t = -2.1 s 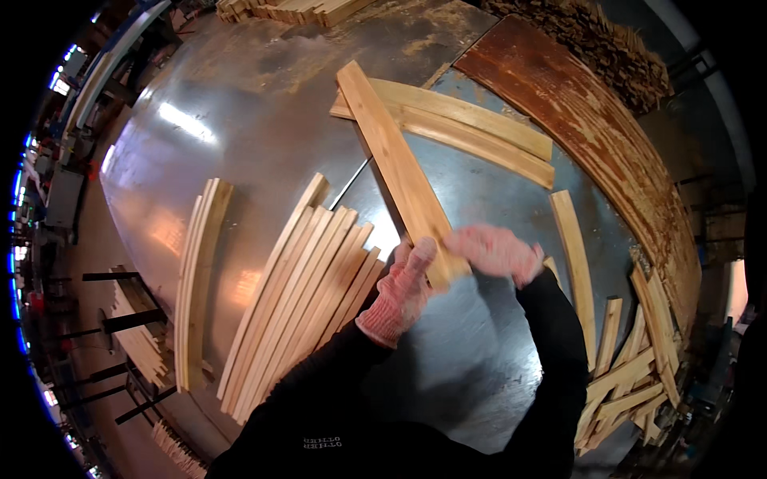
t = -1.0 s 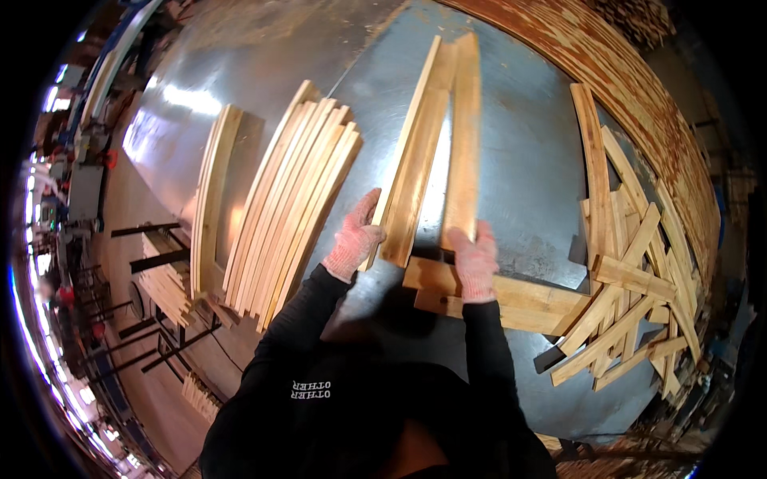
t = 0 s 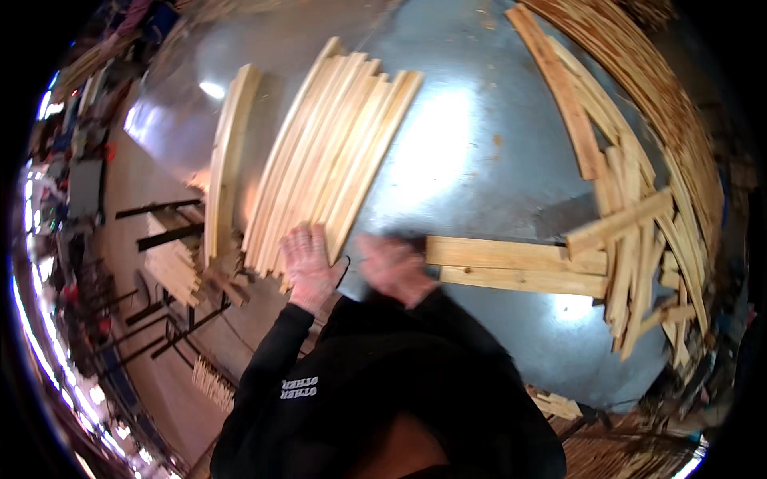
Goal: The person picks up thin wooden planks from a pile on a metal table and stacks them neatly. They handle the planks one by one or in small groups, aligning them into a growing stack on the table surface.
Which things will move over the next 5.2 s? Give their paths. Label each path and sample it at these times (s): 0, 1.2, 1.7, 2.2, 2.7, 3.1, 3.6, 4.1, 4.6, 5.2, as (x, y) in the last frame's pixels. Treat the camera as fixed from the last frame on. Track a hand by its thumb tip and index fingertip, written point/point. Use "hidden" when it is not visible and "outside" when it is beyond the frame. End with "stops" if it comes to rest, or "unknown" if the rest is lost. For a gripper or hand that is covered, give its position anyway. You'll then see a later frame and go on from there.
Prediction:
small stack of long planks: (228, 162) (241, 111) (244, 127) (233, 136) (226, 154) stops
bunch of three planks: (563, 90) outside (511, 14) (491, 62) (503, 154) (489, 175) (405, 168) (387, 180) (384, 181) (375, 194)
pair of wooden planks: hidden hidden hidden hidden hidden (572, 130) (572, 130) (485, 40) (524, 96) (432, 177)
left hand: (344, 260)/(317, 225) (228, 191)/(217, 178) (233, 197)/(201, 175) (235, 172)/(198, 162) (459, 228)/(471, 229) (436, 242)/(425, 222) (391, 273)/(366, 247) (361, 284)/(335, 259) (354, 276)/(324, 250) (395, 258)/(382, 248)
right hand: (371, 265)/(372, 234) (452, 20)/outside (540, 53)/(555, 30) (528, 118)/(543, 82) (509, 208)/(493, 206) (492, 225)/(477, 219) (400, 259)/(406, 239) (518, 85)/(521, 57) (536, 144)/(535, 146) (394, 277)/(421, 251)

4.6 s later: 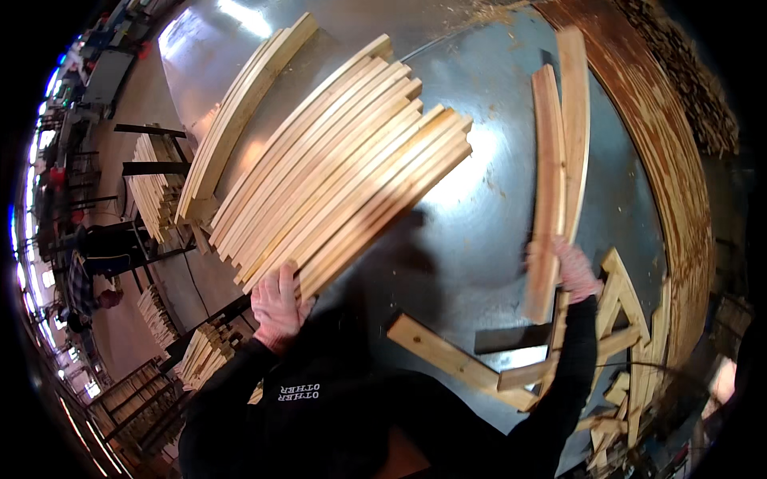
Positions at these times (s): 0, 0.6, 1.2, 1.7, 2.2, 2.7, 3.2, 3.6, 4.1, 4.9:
large stack of planks: (333, 174) (333, 174) (335, 191) (310, 194) stops
bunch of three planks: (378, 210) (363, 223) hidden hidden hidden hidden hidden hidden hidden hidden
pair of wooden planks: (558, 180) (427, 231) (379, 244) (367, 242) stops
long pale plank: hidden hidden hidden (329, 226) (465, 230) (459, 233) (357, 161) (261, 109) (251, 100) (245, 109)
light wooden plank: hidden hidden hidden (343, 235) (497, 247) (528, 360) (461, 290) (418, 248) (437, 57) (286, 115)
left hand: (313, 297)/(290, 265) (359, 294)/(350, 277) (289, 290)/(251, 273) (230, 305)/(248, 299) (372, 380)/(388, 338) (395, 317)/(406, 295) (304, 286)/(309, 249) (218, 185)/(212, 155) (220, 164)/(206, 126) (269, 155)/(255, 126)
right hand: (547, 234)/(545, 232) (351, 310)/(388, 290) (457, 110)/(469, 97) (406, 115)/(427, 124) (432, 305)/(455, 252) (560, 345)/(551, 343) (421, 240)/(443, 224) (410, 244)/(417, 235) (484, 97)/(484, 80) (418, 233)/(450, 227)

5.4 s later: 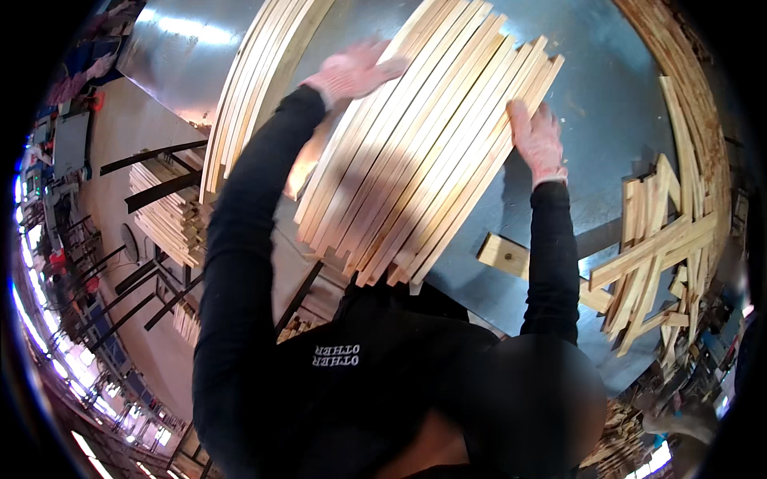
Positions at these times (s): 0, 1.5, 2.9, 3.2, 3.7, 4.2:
large stack of planks: (413, 150) (420, 170) (447, 131) (508, 14) (471, 84) (440, 126)
left hand: (398, 76)/(380, 37) (583, 77)/(563, 40) (437, 77)/(416, 42) outside (428, 62)/(417, 40) (405, 92)/(371, 79)
right hand: (510, 118)/(531, 110) (450, 155)/(511, 125) (514, 116)/(534, 112) (665, 76)/(619, 31) (528, 127)/(550, 102) (475, 165)/(508, 156)

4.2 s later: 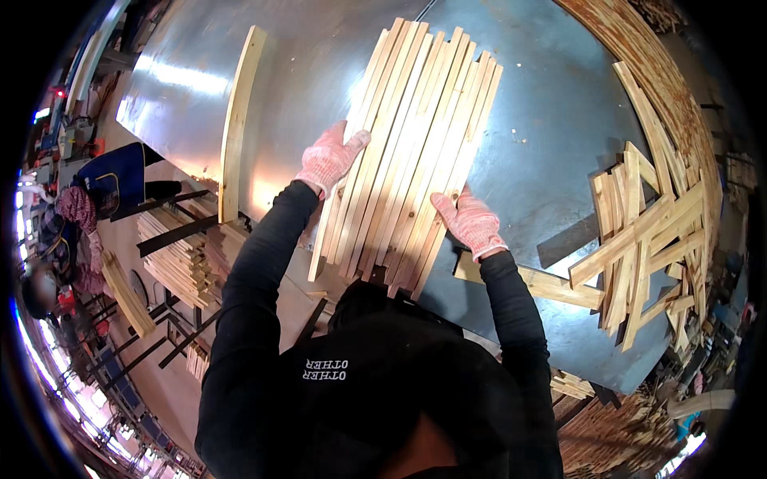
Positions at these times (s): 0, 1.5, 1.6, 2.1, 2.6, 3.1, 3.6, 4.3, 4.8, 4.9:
long pale plank: (350, 150) (293, 84) (291, 106) (331, 169) (313, 103) (275, 112) (231, 159) hidden hidden hidden
plank with a dark knot: (533, 283) (533, 283) (533, 283) (533, 283) (533, 283) (533, 283) (533, 283) (544, 252) (575, 249) (582, 253)
light wooden plank: hidden hidden hidden hidden hidden hidden hidden (632, 254) (623, 246) (607, 252)
left hand: (367, 138)/(340, 129) (285, 197)/(281, 168) (276, 192)/(269, 168) (320, 267)/(319, 234) (324, 244)/(291, 190) (255, 148)/(242, 116) (273, 152)/(250, 133) (472, 268)/(464, 242) (549, 269)/(542, 262) (554, 271)/(547, 261)
right hand: (437, 193)/(471, 179) (425, 6)/outside (424, 10)/outside (404, 18)/(430, 8) outside/(351, 15) (298, 91)/(276, 70) (443, 200)/(471, 185) (525, 273)/(540, 245) (594, 277)/(616, 259) (574, 282)/(599, 264)

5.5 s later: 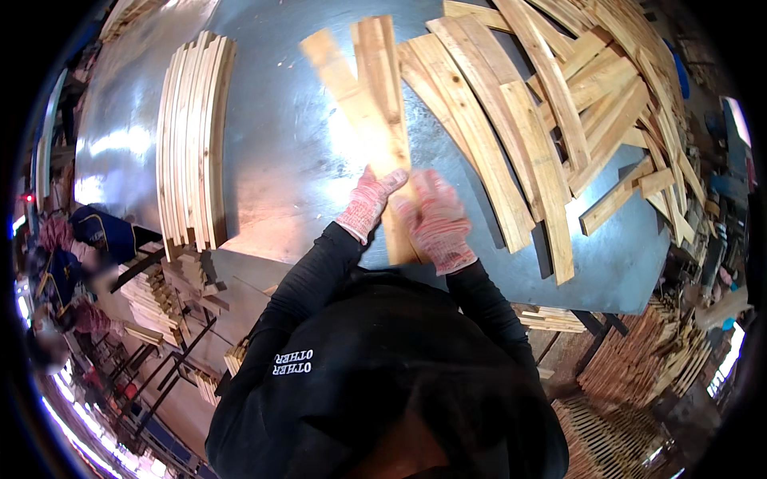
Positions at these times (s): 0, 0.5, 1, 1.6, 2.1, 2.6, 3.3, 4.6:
plank with a dark knot: (383, 120) (374, 113) (300, 120) (327, 130) (321, 147) (321, 147) (321, 147) hidden
light wooden plank: (389, 108) (337, 112) (292, 119) (335, 131) (334, 147) (334, 147) hidden hidden
light wooden plank: (366, 132) (347, 132) (284, 118) (342, 136) (343, 149) (343, 149) hidden hidden
light wooden plank: (482, 138) (362, 137) (279, 109) (319, 120) (335, 42) (253, 119) stops
light wooden plank: (453, 126) (453, 126) (435, 123) hidden hidden hidden hidden hidden
wide wooden plank: (503, 114) (503, 114) (503, 114) (503, 114) (500, 104) (454, 124) (408, 115) (347, 147)
knotty wooden plank: hidden hidden hidden hidden hidden hidden (476, 77) (431, 122)
wide wooden plank: hidden hidden hidden (524, 87) (524, 87) (524, 87) (524, 87) (501, 130)
left hand: (398, 165)/(400, 159) (358, 166)/(360, 161) (300, 168)/(265, 144) (335, 197)/(289, 157) (289, 135)/(275, 132) (290, 163)/(271, 150) (389, 218)/(391, 197) (419, 201)/(400, 159)
right hand: (406, 201)/(437, 164) (372, 186)/(390, 149) (422, 153)/(421, 145) (524, 179)/(556, 153) (496, 151)/(538, 110) (464, 145)/(462, 130) (445, 123)/(480, 93) (494, 156)/(480, 149)

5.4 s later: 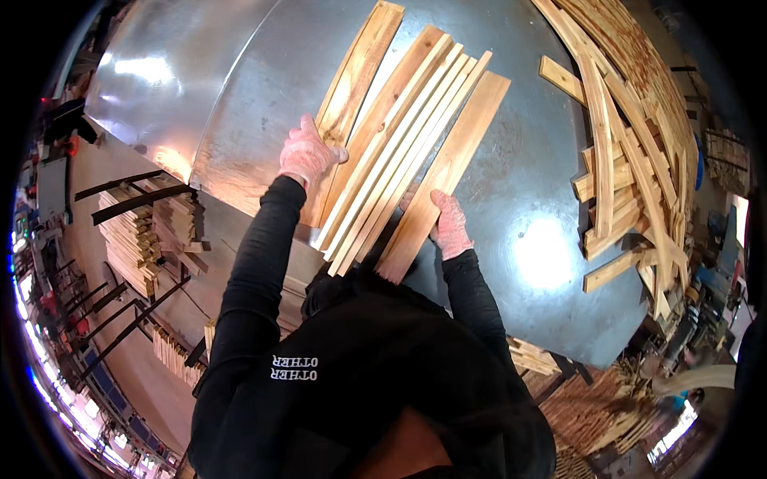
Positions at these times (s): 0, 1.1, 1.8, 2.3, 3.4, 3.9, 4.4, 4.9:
light wooden plank: (342, 96) (295, 61) stops
knotty wooden plank: (351, 108) (274, 92) stops
wide wooden plank: (446, 174) (434, 31) outside hidden hidden hidden hidden hidden
light wooden plank: hidden hidden hidden (603, 202) (515, 197) outside outside outside
light wooden plank: hidden hidden (625, 210) (625, 210) (625, 210) (619, 224) (611, 240) (602, 257)
light wooden plank: hidden hidden hidden hidden (649, 193) (601, 222) (593, 209) (587, 251)
left hand: (344, 150)/(312, 125) (386, 132)/(384, 128) outside (438, 219)/(447, 194) (451, 284)/(453, 266) (231, 51)/(219, 55) outside (512, 261)/(509, 249)
right hand: (437, 194)/(425, 187) (525, 100)/(547, 92) (518, 184)/(537, 175) (582, 185)/(605, 170) (591, 257)/(621, 256) (553, 260)/(584, 264) (532, 259)/(555, 261) (553, 263)/(544, 254)

